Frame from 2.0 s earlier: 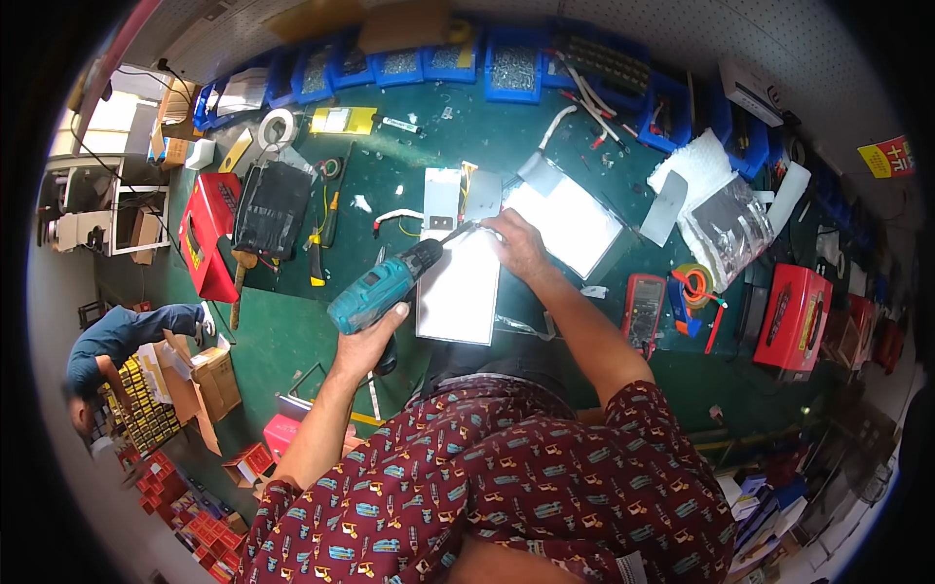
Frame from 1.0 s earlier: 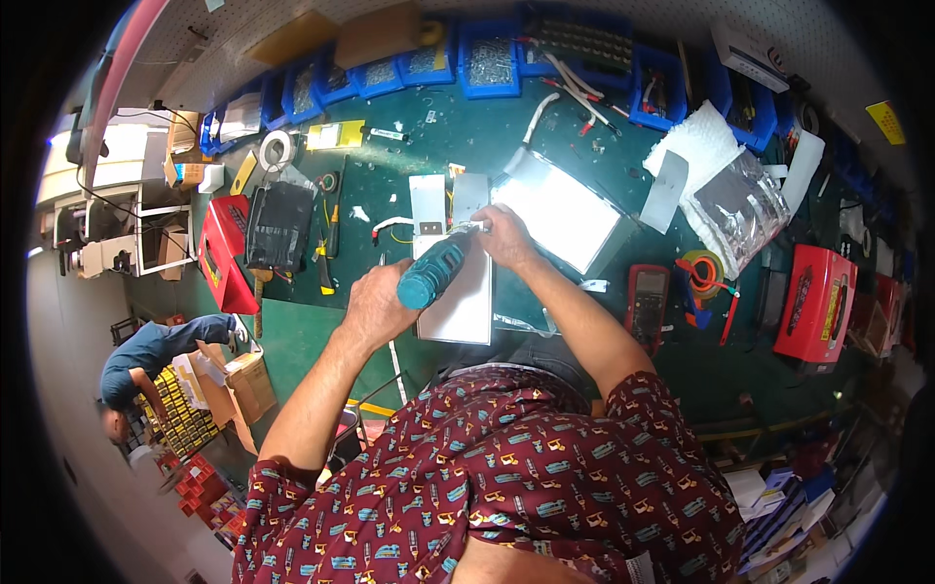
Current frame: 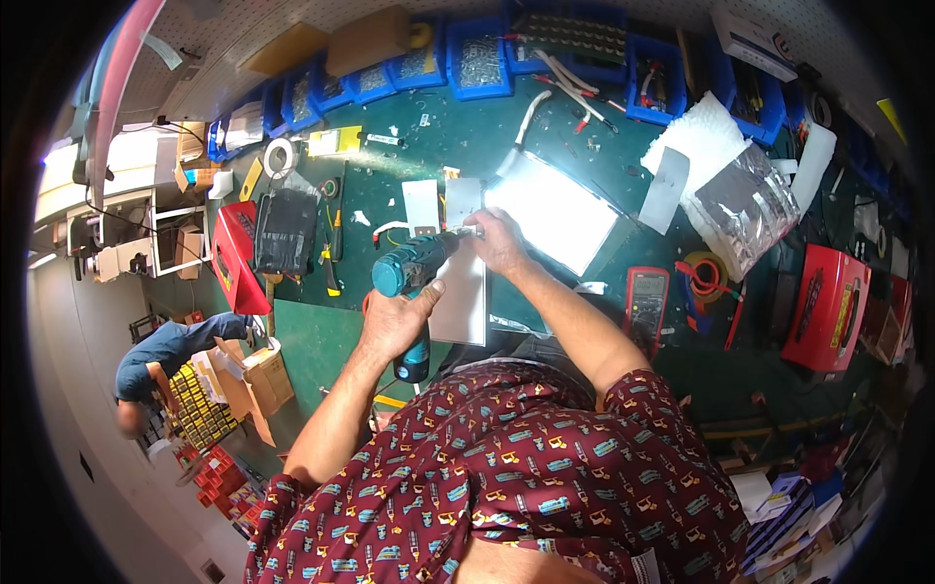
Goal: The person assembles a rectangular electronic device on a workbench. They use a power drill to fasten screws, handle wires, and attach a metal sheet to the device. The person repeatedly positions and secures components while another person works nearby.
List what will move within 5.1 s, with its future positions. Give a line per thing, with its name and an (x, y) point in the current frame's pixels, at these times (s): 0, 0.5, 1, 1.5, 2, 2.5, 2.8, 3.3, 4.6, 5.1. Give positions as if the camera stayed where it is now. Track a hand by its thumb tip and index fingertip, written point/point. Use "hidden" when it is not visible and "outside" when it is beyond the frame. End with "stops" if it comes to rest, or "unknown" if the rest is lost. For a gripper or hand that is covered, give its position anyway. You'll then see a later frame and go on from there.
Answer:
teal cordless drill: (411, 272) (412, 284) (358, 307) (374, 265) (379, 259) (358, 264) stops
silver battery cell with circuit board: (460, 289) (458, 289) (451, 280) (463, 275) (465, 274) (465, 274) (464, 278) (462, 264) (447, 268) (448, 273)
left hand: (441, 294)/(427, 277) (433, 309)/(427, 277) (375, 319)/(364, 305) (369, 284)/(356, 255) (369, 277)/(362, 247) (374, 275)/(363, 252) (433, 288)/(432, 262) (472, 288)/(473, 251) (491, 298)/(489, 276) (437, 278)/(438, 269)
right hand: (469, 241)/(470, 224) (470, 240)/(471, 223) (480, 241)/(476, 223) (512, 227)/(511, 208) (495, 189)/(504, 180) (486, 202)/(490, 195) (493, 263)/(487, 258) (495, 276)/(482, 256) (569, 195)/(585, 160) (576, 196)/(585, 174)

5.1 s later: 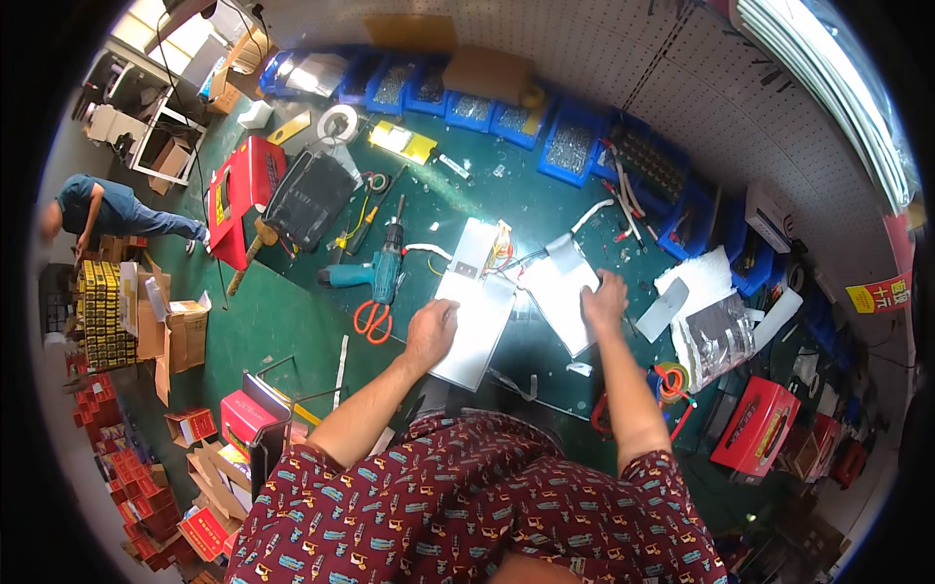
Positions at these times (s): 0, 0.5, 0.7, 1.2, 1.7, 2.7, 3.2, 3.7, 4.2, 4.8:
left hand: (451, 315)/(454, 307) (430, 306)/(431, 302) (433, 322)/(433, 318) (431, 361)/(430, 357) (416, 363)/(416, 359) (473, 310)/(478, 315) (454, 302)/(455, 300) (467, 255)/(468, 251) (468, 257)/(468, 254) (464, 268)/(463, 264)
right hand: (589, 289)/(601, 274) (542, 347)/(535, 341) (548, 303)/(550, 293) (571, 159)/(571, 156) (572, 154)/(568, 149) (489, 307)/(486, 306) (484, 316)/(474, 313) (480, 281)/(486, 268) (479, 283)/(485, 274) (478, 285)/(484, 277)

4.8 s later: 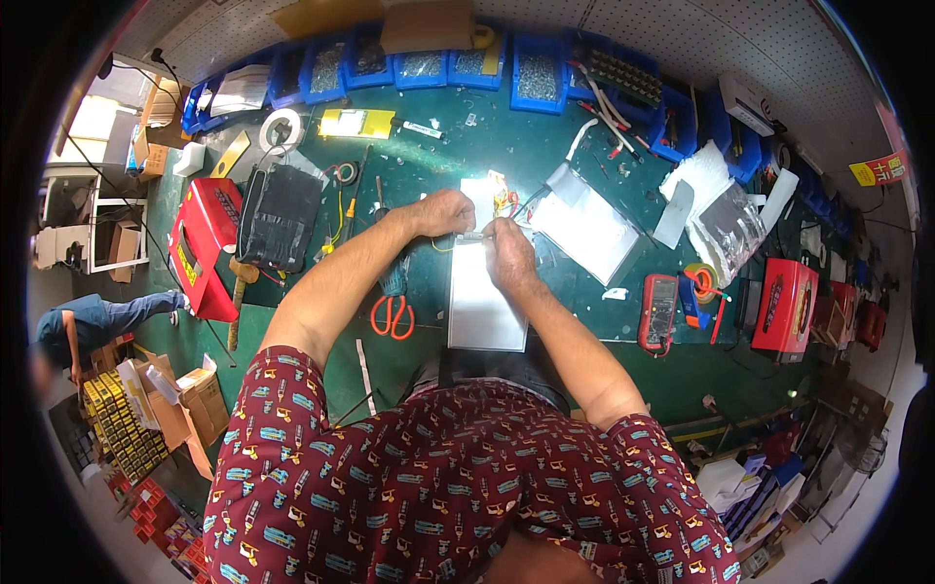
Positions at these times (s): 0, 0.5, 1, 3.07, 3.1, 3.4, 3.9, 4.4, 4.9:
left hand: (467, 230)/(464, 227) (461, 236)/(465, 230) (467, 236)/(467, 230) (466, 238)/(466, 230) (465, 237)/(466, 230) (467, 232)/(468, 229) (453, 232)/(444, 217) (451, 259)/(448, 256) (531, 252)/(528, 246)
right hand: (487, 242)/(491, 233) (492, 237)/(490, 227) (491, 215)/(493, 219) (486, 226)/(480, 219) (486, 226)/(480, 219) (488, 225)/(484, 217) (479, 226)/(486, 209) (574, 233)/(579, 221) (592, 231)/(608, 197)

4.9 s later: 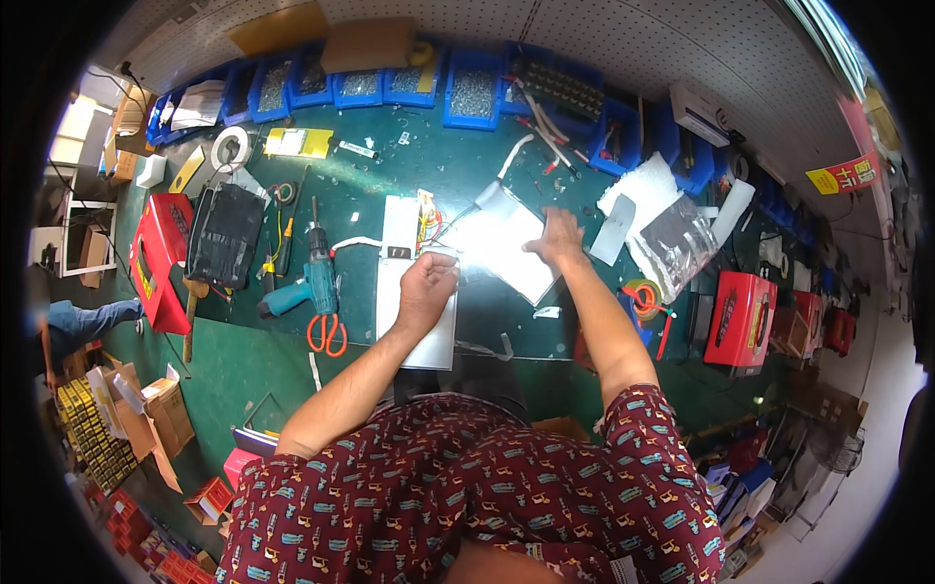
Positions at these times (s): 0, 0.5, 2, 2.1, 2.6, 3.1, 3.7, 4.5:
silver battery cell with white lead: (511, 242) (535, 247) (493, 254) (492, 255) (499, 262) (508, 268) (494, 288) (444, 334)
dark green insulating sheet: hidden hidden (527, 315) (528, 318) (549, 318) (565, 318) (552, 329) (544, 304)
left hand: (456, 272)/(454, 266) (429, 280)/(428, 275) (485, 291)/(487, 263) (487, 287)/(488, 268) (483, 284)/(484, 278) (478, 276)/(477, 262) (472, 273)/(477, 275) (415, 320)/(421, 311)
right hand: (527, 248)/(546, 213) (540, 234)/(543, 227) (527, 221)/(541, 210) (528, 222)/(544, 212) (533, 231)/(533, 220) (538, 229)/(537, 222) (530, 242)/(532, 236) (567, 259)/(585, 235)

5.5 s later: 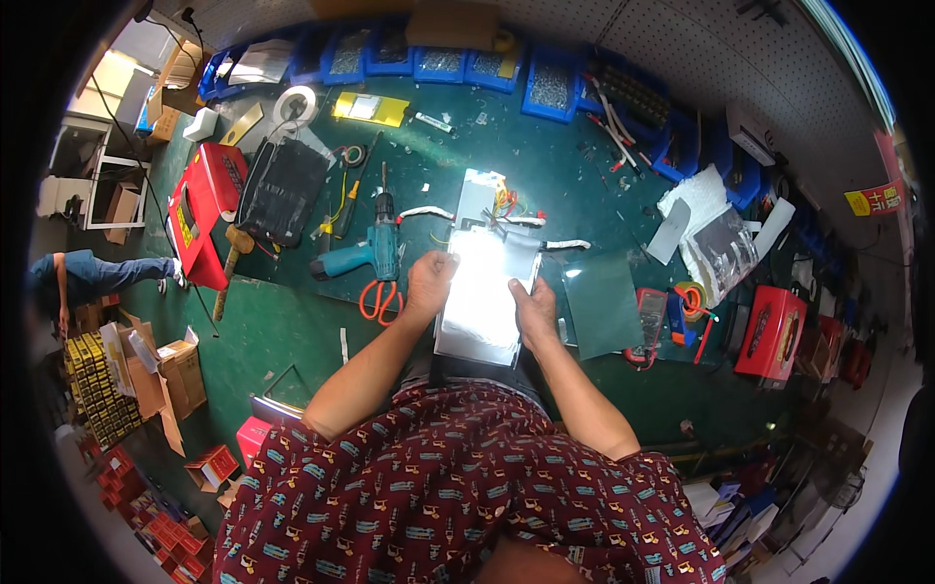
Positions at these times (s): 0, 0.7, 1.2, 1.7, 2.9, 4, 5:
left hand: (456, 259)/(450, 263) (467, 195)/(468, 197) (460, 202)/(459, 193) (458, 240)/(452, 235) (461, 233)/(463, 224) stops
right hand: (511, 282)/(514, 275) (512, 285)/(516, 277) (505, 278)/(510, 272) (504, 277)/(509, 272) (500, 280)/(504, 278) (494, 282)/(498, 282) (495, 271)/(514, 268)

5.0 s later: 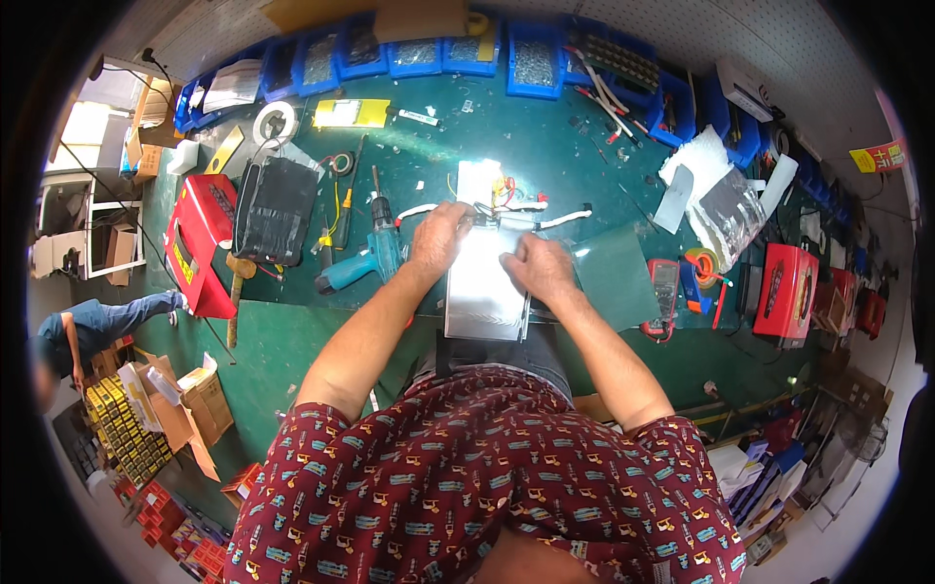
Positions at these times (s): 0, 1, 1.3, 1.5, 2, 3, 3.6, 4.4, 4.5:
right hand: (503, 260)/(521, 255) (487, 221)/(493, 216) (480, 223)/(495, 214) (478, 225)/(495, 213) (484, 228)/(493, 210) (492, 214)/(500, 213) stops

